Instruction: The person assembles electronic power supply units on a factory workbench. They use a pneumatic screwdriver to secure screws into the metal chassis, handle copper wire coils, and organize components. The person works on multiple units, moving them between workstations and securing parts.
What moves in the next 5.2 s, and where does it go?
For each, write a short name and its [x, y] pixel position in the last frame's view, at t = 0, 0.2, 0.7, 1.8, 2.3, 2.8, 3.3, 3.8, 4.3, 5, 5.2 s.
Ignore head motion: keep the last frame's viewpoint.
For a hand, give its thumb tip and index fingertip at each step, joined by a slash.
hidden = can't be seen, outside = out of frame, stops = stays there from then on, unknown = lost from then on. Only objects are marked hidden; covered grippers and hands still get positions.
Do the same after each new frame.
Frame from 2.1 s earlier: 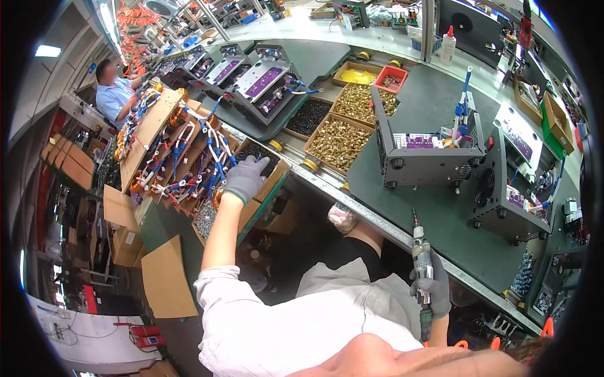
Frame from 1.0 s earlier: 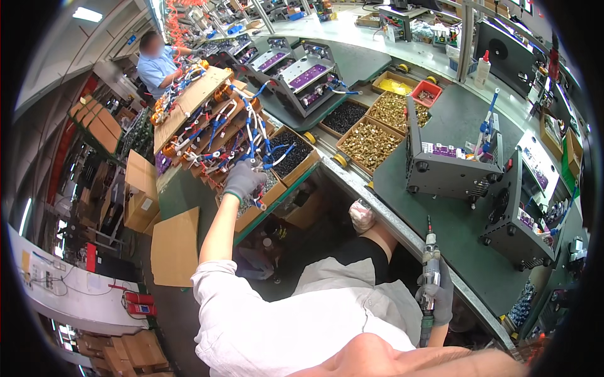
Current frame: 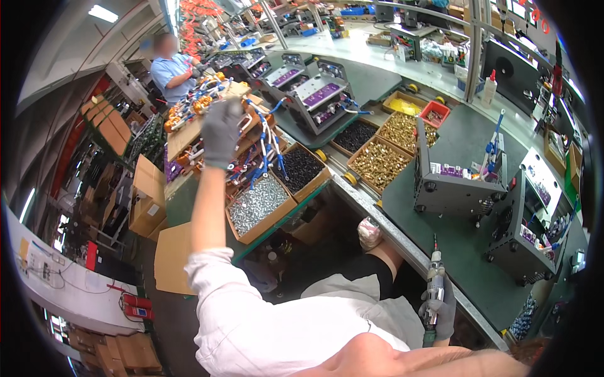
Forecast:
pneumatic screwdriver with orange hose: [435, 288] [435, 290] [434, 290] [430, 295] [431, 293] [429, 293] [447, 276] [448, 274] [445, 275] [418, 286] [425, 271]
left hand: [238, 108]/[234, 105] [308, 168]/[308, 164] [293, 164]/[289, 165] [276, 146]/[283, 149] [410, 202]/[420, 210] [423, 211]/[427, 224] [415, 224]/[425, 231] [406, 224]/[417, 224] [409, 214]/[418, 223] [409, 220]/[415, 227] [401, 220]/[412, 226]
right hand: [432, 302]/[440, 271] [432, 304]/[441, 273] [430, 305]/[440, 275] [425, 308]/[435, 277] [427, 320]/[436, 270] [416, 314]/[439, 270] [437, 283]/[462, 255] [437, 283]/[462, 254] [437, 288]/[450, 256] [406, 304]/[431, 267] [412, 284]/[438, 253]

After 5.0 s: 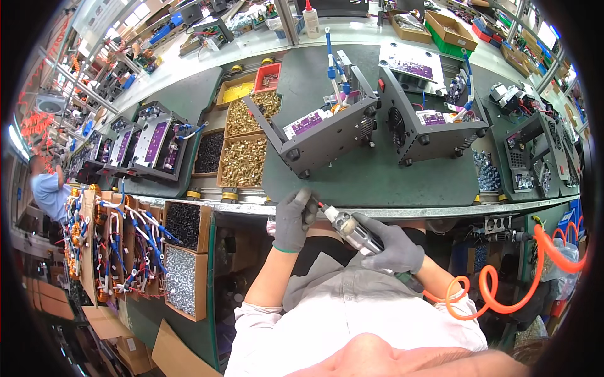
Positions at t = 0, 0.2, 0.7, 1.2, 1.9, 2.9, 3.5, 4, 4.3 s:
pneumatic screwdriver with orange hose: [361, 238] [357, 221] [351, 216] [346, 215] [349, 239] [338, 209] [393, 238] [423, 235] [443, 235]
left hand: [305, 191]/[316, 193] [298, 196]/[313, 193] [287, 197]/[300, 192] [258, 134]/[265, 130] [288, 178]/[301, 181] [253, 148]/[264, 144] [324, 167]/[340, 165] [364, 159]/[379, 155] [368, 155]/[377, 152]
right hand: [364, 262]/[360, 212] [355, 241]/[357, 195] [348, 230]/[348, 192] [341, 227]/[341, 190] [353, 258]/[340, 216] [336, 227]/[335, 184] [402, 262]/[384, 216] [436, 258]/[412, 213] [454, 255]/[435, 217]

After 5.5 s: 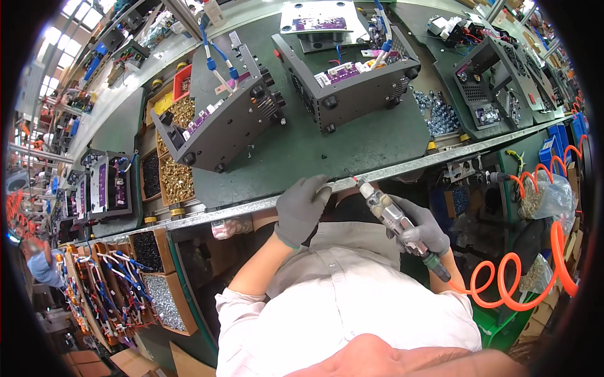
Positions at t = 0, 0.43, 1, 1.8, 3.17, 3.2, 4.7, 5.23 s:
pneumatic screwdriver with orange hose: [394, 221] [383, 209] [378, 210] [381, 216] [422, 174] [421, 173] [384, 205] [388, 205]
left hand: [330, 189]/[326, 179] [335, 183]/[333, 176] [319, 182]/[314, 172] [309, 157]/[323, 158] [376, 57]/[336, 75] [375, 56]/[336, 75] [304, 132]/[318, 131] [328, 131]/[338, 135]
right hand: [406, 239]/[386, 201] [390, 224]/[371, 187] [383, 224]/[367, 186] [404, 246]/[374, 197] [426, 197]/[416, 147] [425, 195]/[415, 145] [400, 234]/[374, 178] [388, 233]/[384, 177]

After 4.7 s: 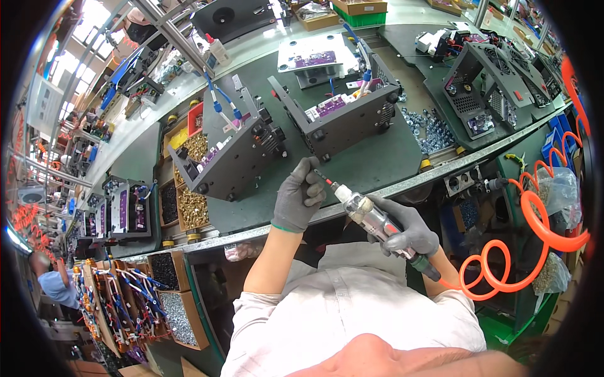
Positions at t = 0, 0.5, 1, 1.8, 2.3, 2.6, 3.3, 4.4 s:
pneumatic screwdriver with orange hose: [376, 222] [381, 223] [391, 218] [397, 189] [392, 213] [389, 223] [374, 204] [374, 228]
left hand: [301, 162]/[314, 160] [324, 160]/[333, 163] [332, 160]/[341, 161] [326, 171]/[338, 174] [323, 161]/[334, 163] [329, 166]/[340, 171] [293, 184]/[302, 173] [315, 166]/[333, 171]
right hand: [389, 248]/[367, 200] [382, 248]/[378, 198] [398, 238]/[382, 193] [398, 202]/[393, 166] [400, 230]/[384, 190] [393, 241]/[379, 199] [374, 219]/[371, 180] [377, 252]/[369, 199]

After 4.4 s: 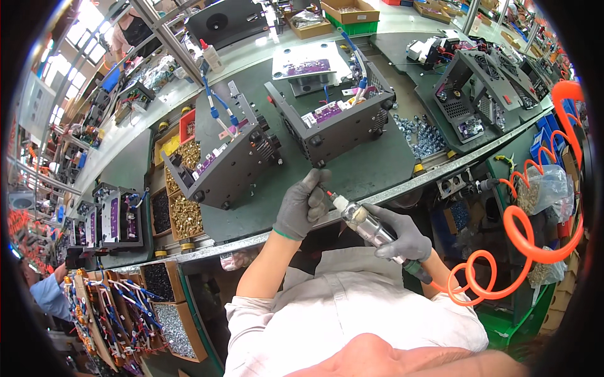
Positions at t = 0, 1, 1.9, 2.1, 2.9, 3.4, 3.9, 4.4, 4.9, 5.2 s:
pneumatic screwdriver with orange hose: [373, 232] [374, 230] [366, 202] [368, 202] [306, 247] [270, 265] [262, 248] [267, 248] [360, 218] [407, 205]
left hand: [312, 173]/[331, 178] [310, 164]/[330, 173] [310, 134]/[309, 123] [276, 160]/[282, 147] [159, 294]/[151, 291] [197, 324]/[199, 322] [221, 310]/[222, 308] [223, 299]/[224, 297] [231, 284]/[232, 281] [230, 267]/[230, 263]
right hand: [378, 255]/[366, 204] [380, 252]/[367, 203] [369, 221]/[362, 176] [374, 221]/[362, 178] [311, 266]/[302, 233] [275, 283]/[276, 249] [262, 265]/[275, 227] [269, 268]/[275, 234] [361, 242]/[364, 203] [403, 220]/[410, 187]

